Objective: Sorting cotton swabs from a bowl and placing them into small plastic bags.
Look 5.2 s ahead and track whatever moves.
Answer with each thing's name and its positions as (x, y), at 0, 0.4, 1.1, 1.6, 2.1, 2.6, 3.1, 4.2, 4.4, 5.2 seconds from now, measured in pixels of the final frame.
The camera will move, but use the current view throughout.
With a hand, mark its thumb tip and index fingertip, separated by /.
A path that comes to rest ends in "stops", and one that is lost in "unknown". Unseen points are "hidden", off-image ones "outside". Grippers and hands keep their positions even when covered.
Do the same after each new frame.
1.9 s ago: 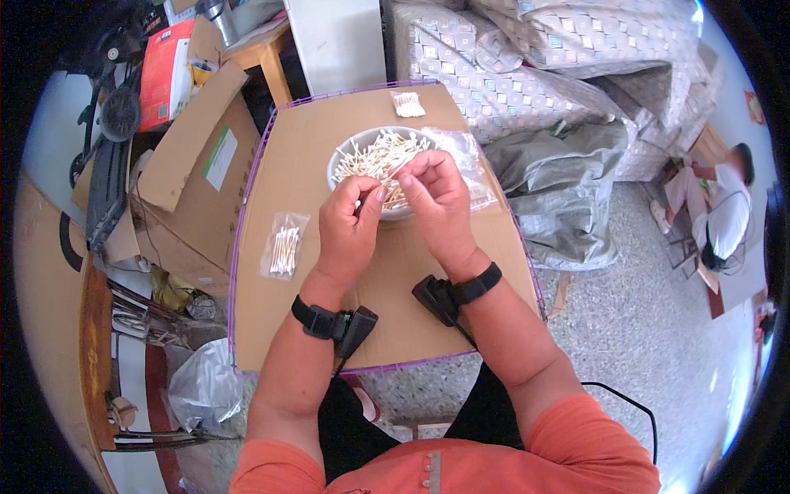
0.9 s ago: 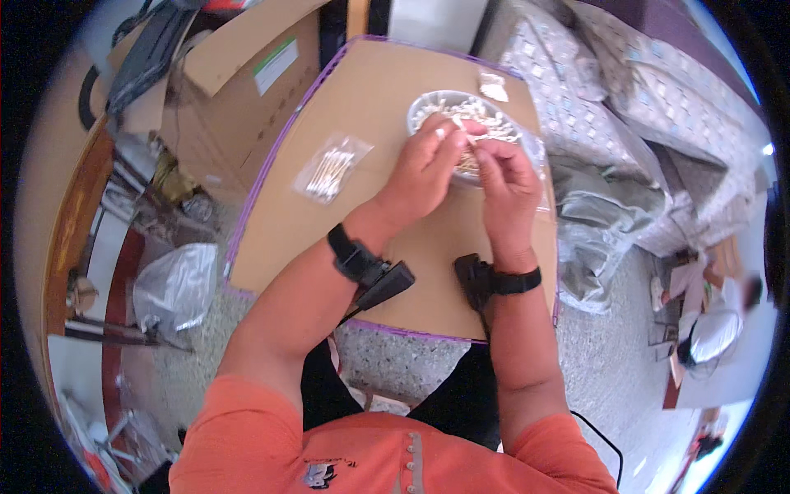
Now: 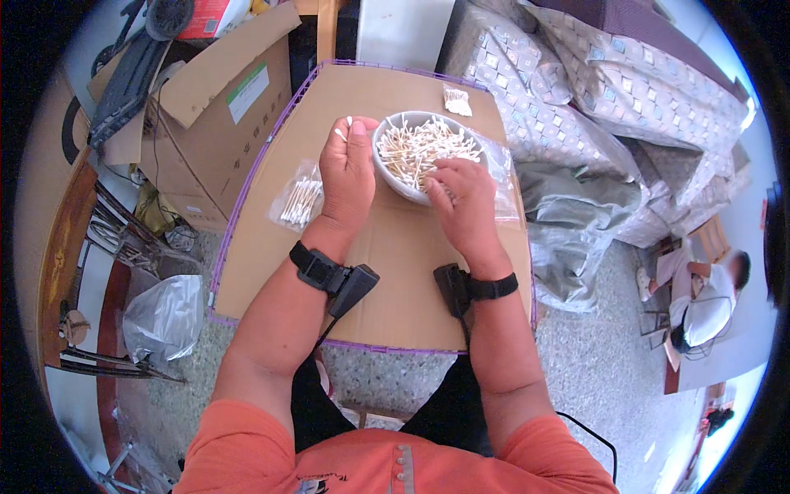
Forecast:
bunch of cotton swabs: (346, 132) (370, 141) (383, 146) (381, 146) (381, 146) (390, 156) (408, 168) stops
wooden cotton swab: hidden hidden hidden hidden (456, 159) (436, 166) (444, 167) stops
left hand: (359, 124)/(378, 131) (384, 136)/(401, 140) (396, 143)/(409, 145) (393, 144)/(406, 147) (394, 143)/(407, 146) (407, 152)/(411, 152) (428, 174)/(425, 173) stops
right hand: (436, 181)/(436, 175) (432, 181)/(432, 173) (430, 183)/(430, 181) (438, 183)/(443, 178) (456, 164)/(461, 162) (463, 157)/(458, 160) (467, 159)/(462, 161) (448, 166)/(450, 159) stops

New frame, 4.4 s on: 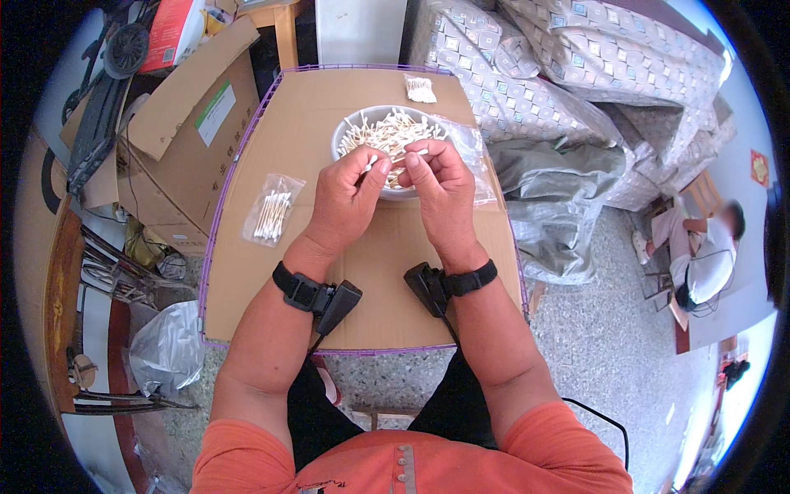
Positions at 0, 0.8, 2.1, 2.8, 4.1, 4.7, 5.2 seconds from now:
bunch of cotton swabs: (368, 167) (370, 167) (347, 159) (348, 167) (337, 156) stops
wooden cotton swab: (404, 157) (404, 157) (383, 156) (382, 153) hidden hidden hidden
left hand: (386, 163)/(383, 164) (386, 165)/(384, 165) (378, 155)/(381, 155) (377, 157)/(389, 158) (354, 140)/(375, 149) (359, 144)/(377, 151) (362, 145)/(375, 144)
right hand: (408, 157)/(409, 150) (410, 157)/(410, 152) (397, 165)/(400, 162) (396, 167)/(401, 163) (413, 165)/(416, 157) (427, 162)/(429, 160) (450, 144)/(452, 140)

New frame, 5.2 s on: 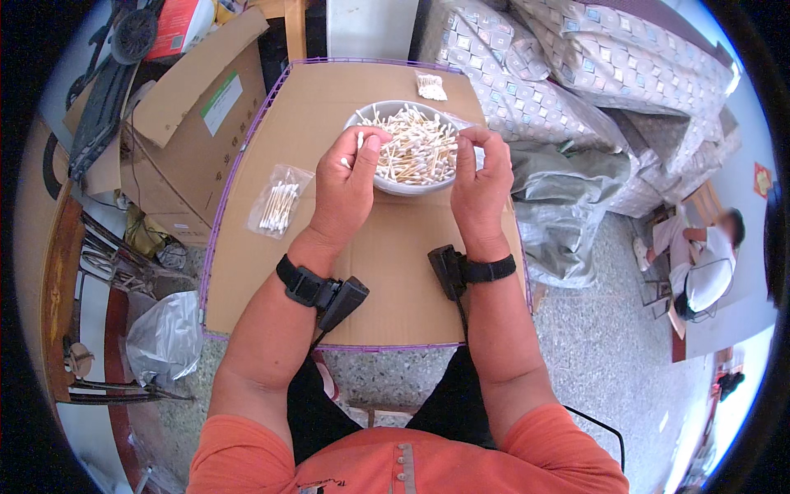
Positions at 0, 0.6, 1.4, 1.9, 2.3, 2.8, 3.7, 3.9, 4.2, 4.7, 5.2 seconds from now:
bunch of cotton swabs: (353, 151) (357, 155) (351, 154) (379, 168) (378, 168) (379, 168) (384, 166) (382, 165) (365, 159) (352, 151) (346, 144)
wooden cotton swab: (449, 137) (410, 146) (399, 149) (411, 158) (410, 157) (410, 157) (409, 155) (408, 154) (399, 153) (380, 162) hidden
left hand: (375, 139)/(387, 139) (385, 144)/(393, 141) (380, 141)/(391, 139) (407, 162)/(413, 161) (404, 163)/(409, 162) (405, 163)/(409, 163) (405, 162)/(406, 164) (404, 161)/(406, 164) (401, 153)/(409, 155) (373, 139)/(394, 146) (362, 136)/(380, 128)
right hand: (463, 142)/(465, 138) (433, 150)/(435, 145) (416, 159)/(420, 153) (429, 152)/(431, 147) unknown

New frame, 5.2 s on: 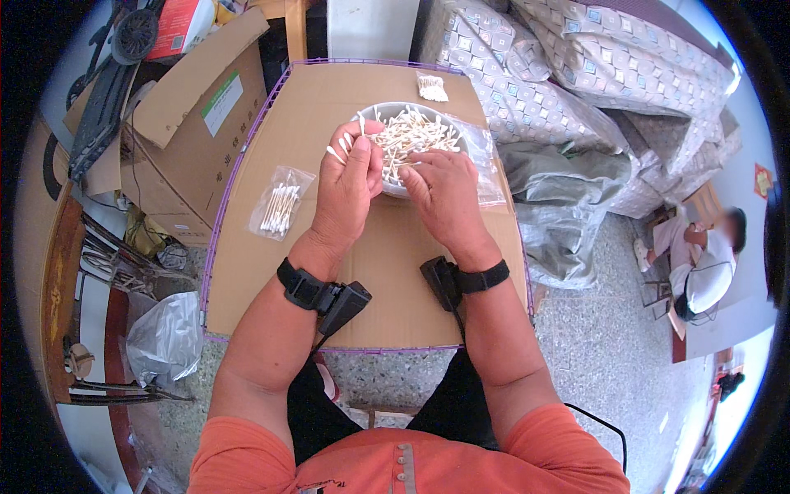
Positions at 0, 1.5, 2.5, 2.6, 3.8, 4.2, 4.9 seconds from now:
bunch of cotton swabs: (347, 146) (379, 168) (368, 161) stops
left hand: (363, 138)/(381, 130) (407, 168)/(410, 167) (397, 155)/(399, 158) stops
right hand: (403, 175)/(410, 172) (447, 148)/(434, 145) (422, 157)/(418, 147) (420, 158)/(417, 148) (415, 161)/(413, 153) stops

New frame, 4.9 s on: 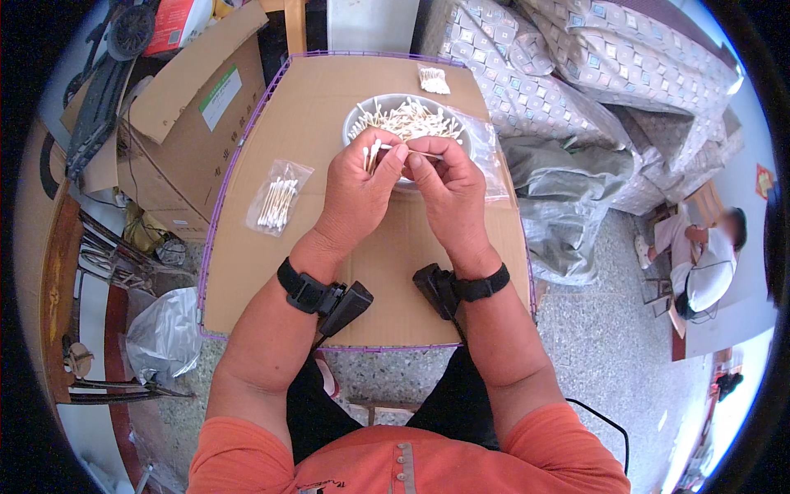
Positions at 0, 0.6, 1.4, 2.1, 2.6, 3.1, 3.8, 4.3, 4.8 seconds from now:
bunch of cotton swabs: (372, 156) (374, 156) (381, 161) (299, 138) (334, 233) (323, 353) (366, 414) (421, 451) (418, 454)
wooden cotton swab: (411, 152) (415, 150) (404, 177) hidden hidden hidden hidden hidden hidden
wooden cotton swab: hidden hidden hidden hidden hidden (449, 327) (397, 416) hidden hidden
left hand: (401, 150)/(401, 153) (408, 151)/(408, 151) (408, 152)/(422, 158) (318, 115)/(349, 130) (344, 229)/(354, 239) (339, 342)/(369, 340) (389, 414)/(405, 413) (436, 453)/(443, 461) (437, 458)/(440, 463)
right hand: (412, 157)/(412, 149) (426, 150)/(428, 142) (416, 160)/(411, 138) (427, 133)/(421, 119) (416, 136)/(412, 137) (473, 343)/(463, 331) (409, 417)/(402, 409) (459, 481)/(400, 434) (438, 478)/(396, 444)

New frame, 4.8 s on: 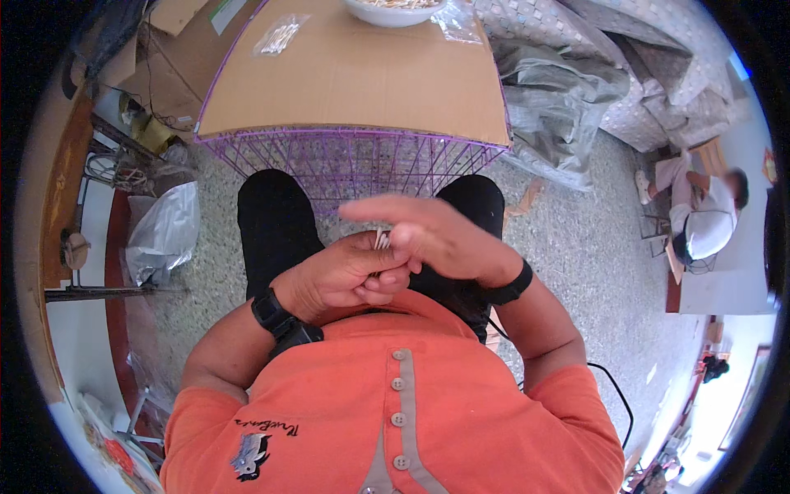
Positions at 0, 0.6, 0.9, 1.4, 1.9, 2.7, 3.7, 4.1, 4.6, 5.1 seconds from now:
small clear plastic bag of cotton swabs: (280, 35) (280, 35) (280, 35) (280, 35) (280, 35) (280, 35) (329, 65) (344, 68) (336, 85) (357, 81)
bunch of cotton swabs: (383, 241) (378, 243) (377, 237) (386, 241) (383, 226) (420, 106) (435, 94) (435, 97) (435, 92) (428, 77)
left hand: (403, 244)/(409, 264) (410, 271)/(413, 271) (407, 266)/(407, 270) (413, 270)/(418, 260) (389, 231)/(400, 249) (368, 94)/(363, 94) (318, 96)/(322, 57) (326, 110)/(336, 69) (353, 67)/(361, 64) (366, 63)/(369, 60)
right hand: (397, 239)/(357, 213) (388, 241)/(369, 208) (404, 221)/(394, 208) (395, 252)/(381, 231) (400, 225)/(399, 219) (433, 109)/(431, 110) (447, 95)/(448, 93) (447, 97)/(449, 95) (447, 95)/(448, 94) (440, 79)/(440, 78)

